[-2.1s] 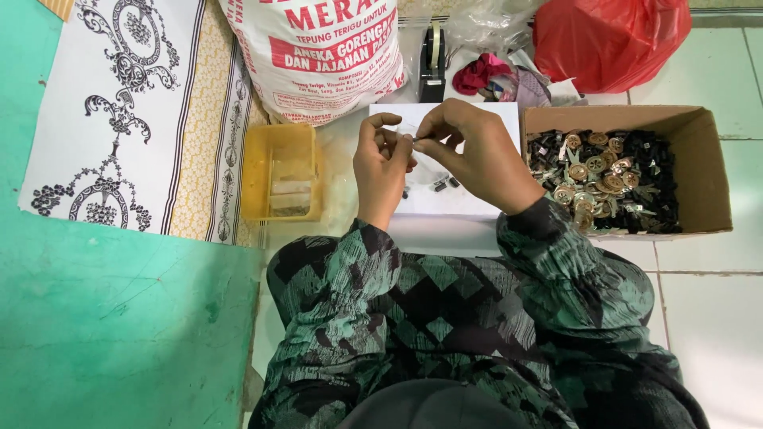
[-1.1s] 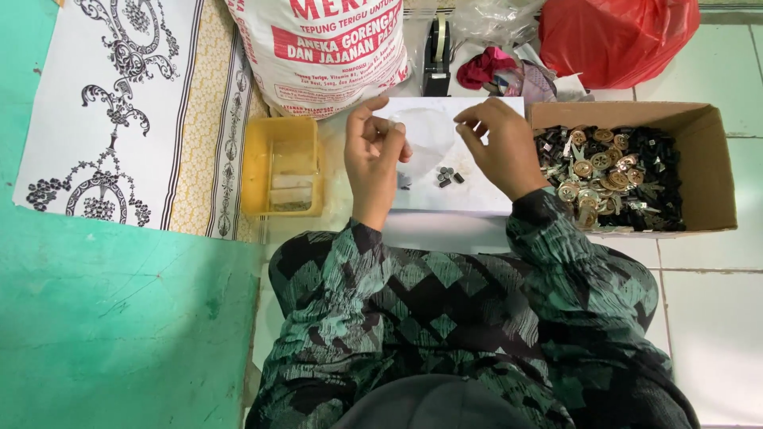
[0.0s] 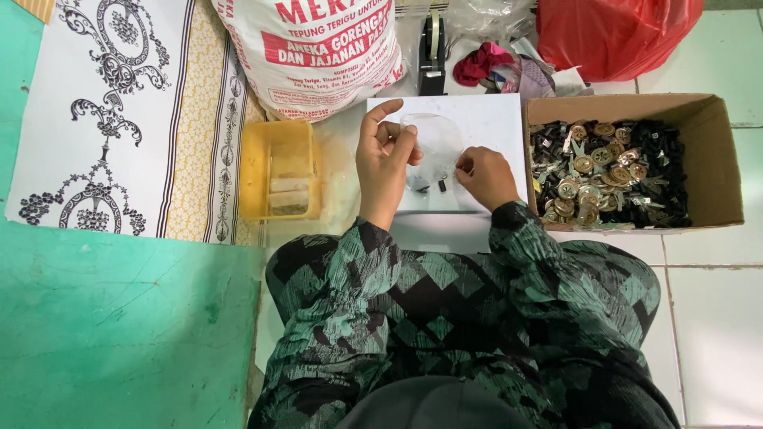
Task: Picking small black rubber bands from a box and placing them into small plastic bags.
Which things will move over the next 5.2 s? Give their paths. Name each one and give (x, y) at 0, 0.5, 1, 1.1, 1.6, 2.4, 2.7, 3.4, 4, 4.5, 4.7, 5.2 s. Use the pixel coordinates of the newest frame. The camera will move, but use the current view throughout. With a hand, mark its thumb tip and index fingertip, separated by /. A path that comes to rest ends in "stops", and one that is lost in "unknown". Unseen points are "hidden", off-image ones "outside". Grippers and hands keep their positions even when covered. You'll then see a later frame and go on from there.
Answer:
clear plastic bag: (432, 150) (429, 152) (421, 145) (420, 144) (421, 140) (433, 139) (436, 143) (437, 144) (436, 144) (426, 145) (423, 147) (449, 102)
first bunch of black rubber bands: (463, 167) (434, 125) hidden hidden hidden hidden hidden hidden hidden hidden hidden hidden
second bunch of black rubber bands: (442, 184) (442, 184) (442, 184) (442, 184) (441, 174) (452, 165) (455, 151) (456, 151) (465, 112) hidden hidden hidden
left hand: (410, 131)/(399, 105) (411, 128)/(401, 102) (397, 126)/(384, 97) (394, 123)/(379, 92) (398, 124)/(386, 101) (412, 126)/(403, 101) (416, 131)/(407, 107) (416, 135)/(409, 108) (416, 126)/(409, 103) (405, 125)/(398, 99) (405, 127)/(392, 102) (380, 163)/(405, 145)
right hand: (458, 171)/(461, 168) (444, 121)/(438, 116) (454, 108)/(448, 103) (465, 112)/(461, 104) (434, 187)/(445, 165) (449, 164)/(455, 163) (446, 164)/(450, 161) (443, 167)/(448, 163) (466, 106)/(464, 100) (410, 149)/(432, 98) (414, 158)/(427, 135) (475, 78)/(472, 81)

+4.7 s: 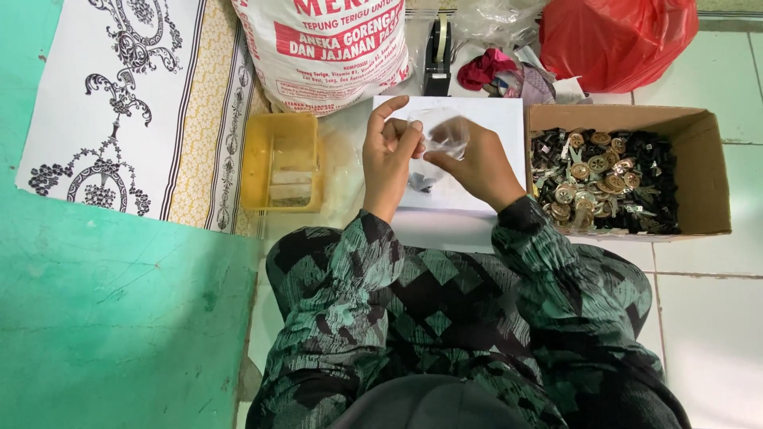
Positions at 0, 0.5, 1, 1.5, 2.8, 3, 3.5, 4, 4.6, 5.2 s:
clear plastic bag: (433, 145) (461, 103) (459, 124) (452, 132) (441, 155) (437, 155) (442, 152) (459, 154) (468, 152) (454, 149)
left hand: (417, 125)/(405, 100) (388, 160)/(413, 144) (415, 175)/(412, 157) (400, 172)/(401, 164) (425, 135)/(424, 136) (421, 136)/(416, 134) (422, 139)/(419, 137) (447, 140)/(444, 140) (459, 134)/(457, 135) (440, 133)/(436, 132)
right hand: (423, 156)/(437, 134) (489, 80)/(486, 83) (505, 99)/(503, 96) (495, 101)/(490, 101) (458, 129)/(458, 134) (457, 126)/(453, 130) (482, 145)/(477, 148) (583, 161)/(579, 159) (557, 163)/(561, 157) (485, 155)/(482, 147)

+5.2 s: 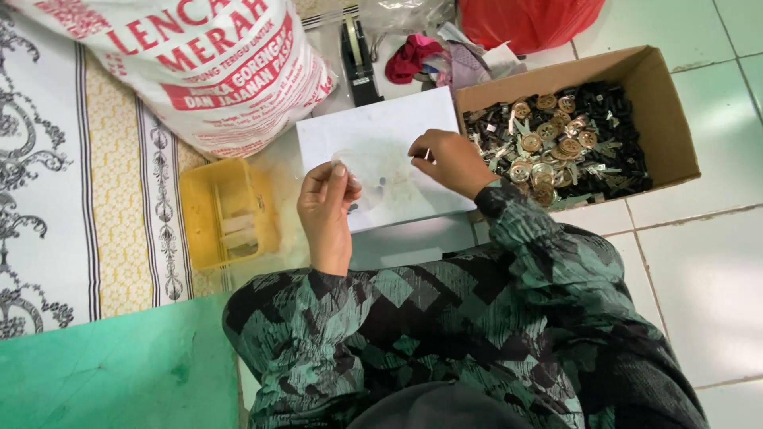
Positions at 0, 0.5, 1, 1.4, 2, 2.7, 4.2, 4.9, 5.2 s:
clear plastic bag: (364, 179) (367, 171) (363, 174) (364, 172) (354, 177) (332, 174) (384, 161) (345, 167) (345, 167)
black rubber band: (416, 156) (408, 168) (400, 178) (390, 151) (336, 193) hidden hidden hidden hidden
left hand: (343, 167)/(340, 166) (330, 172)/(328, 166) (320, 176)/(318, 168) (319, 170)/(319, 164) (312, 164)/(314, 159) (285, 178)/(255, 148) (354, 210)/(350, 192) (490, 137)/(491, 125) (482, 150)/(502, 128)
right hand: (416, 162)/(411, 154) (387, 187)/(382, 180) (389, 183)/(391, 180) (394, 156)/(392, 141) (324, 174)/(320, 169) (327, 166)/(320, 161) (415, 159)/(419, 119) (567, 129)/(565, 119) (538, 144)/(526, 109)

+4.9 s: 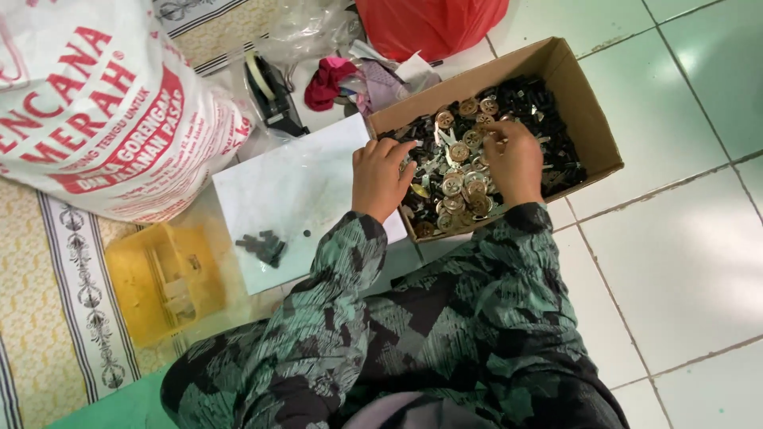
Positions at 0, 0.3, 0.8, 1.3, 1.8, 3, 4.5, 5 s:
clear plastic bag: (280, 212) (280, 212) (280, 212) (280, 212) (280, 212) (280, 212) (280, 212) (277, 187)
left hand: (413, 160)/(412, 147) (420, 164)/(436, 138) (414, 156)/(426, 147) (415, 165)/(414, 170) (422, 155)/(420, 159) (420, 169)/(425, 166) (312, 183)/(313, 173) (291, 223)/(268, 200)
right hand: (491, 138)/(487, 128) (469, 154)/(450, 120) (477, 152)/(467, 153) (492, 159)/(489, 160) (455, 173)/(450, 155) (451, 161)/(446, 157) (386, 171)/(382, 158) (306, 219)/(303, 212)

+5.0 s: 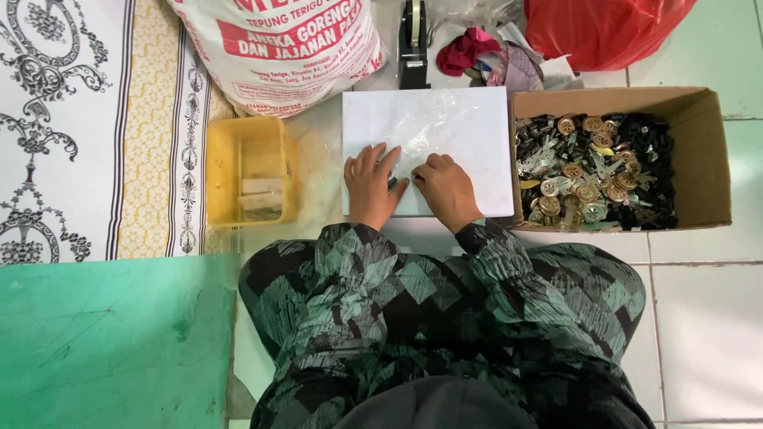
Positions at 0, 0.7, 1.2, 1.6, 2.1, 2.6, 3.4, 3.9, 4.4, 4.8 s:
clear plastic bag: (415, 141) (426, 142) (432, 153) (421, 166) (435, 195) (445, 202) (442, 190) (448, 166) (436, 151) (438, 156)
left hand: (406, 178)/(398, 149) (410, 131)/(405, 130) (401, 141)/(407, 139) (400, 160)/(407, 156) (430, 161)/(441, 126) (448, 165)/(438, 153) (447, 192)/(413, 96) (433, 177)/(430, 180) (418, 166)/(421, 162) (414, 174)/(419, 163)
right hand: (419, 179)/(419, 172) (497, 110)/(497, 106) (466, 118)/(462, 106) (441, 141)/(440, 138) (449, 157)/(440, 155) (471, 167)/(472, 152) (463, 160)/(466, 158) (458, 163)/(504, 115) (445, 168)/(451, 157) (456, 168)/(456, 146)

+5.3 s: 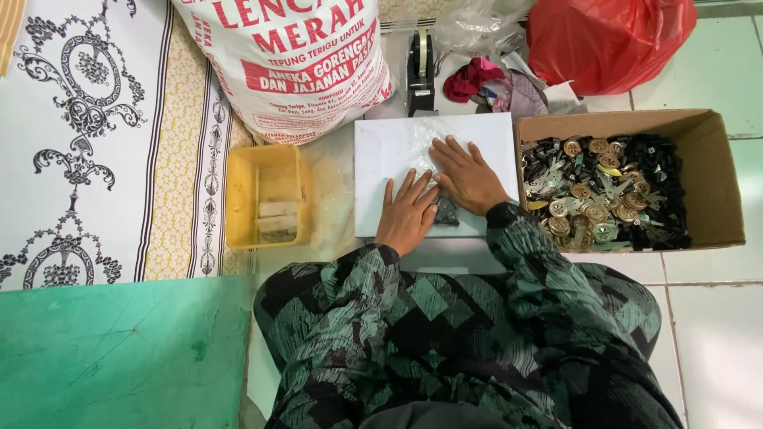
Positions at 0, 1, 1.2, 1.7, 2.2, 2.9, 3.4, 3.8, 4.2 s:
clear plastic bag: (439, 167) (437, 179) (433, 198) (433, 192) (436, 194) (434, 194) (435, 198) stops
left hand: (435, 205)/(439, 184) (411, 175)/(419, 160) (397, 154)/(396, 155) (406, 176)/(413, 156) (418, 191)/(426, 181) (419, 188)/(414, 160) (414, 187)/(419, 178) (406, 185)/(416, 181) (403, 190)/(423, 186)
right hand: (433, 176)/(429, 150) (451, 148)/(451, 129) (453, 180)/(442, 174) (460, 192)/(448, 184) (447, 191)/(448, 167) (453, 177)/(456, 168) (457, 185)/(454, 173) (457, 189)/(447, 184) (460, 182)/(447, 188)

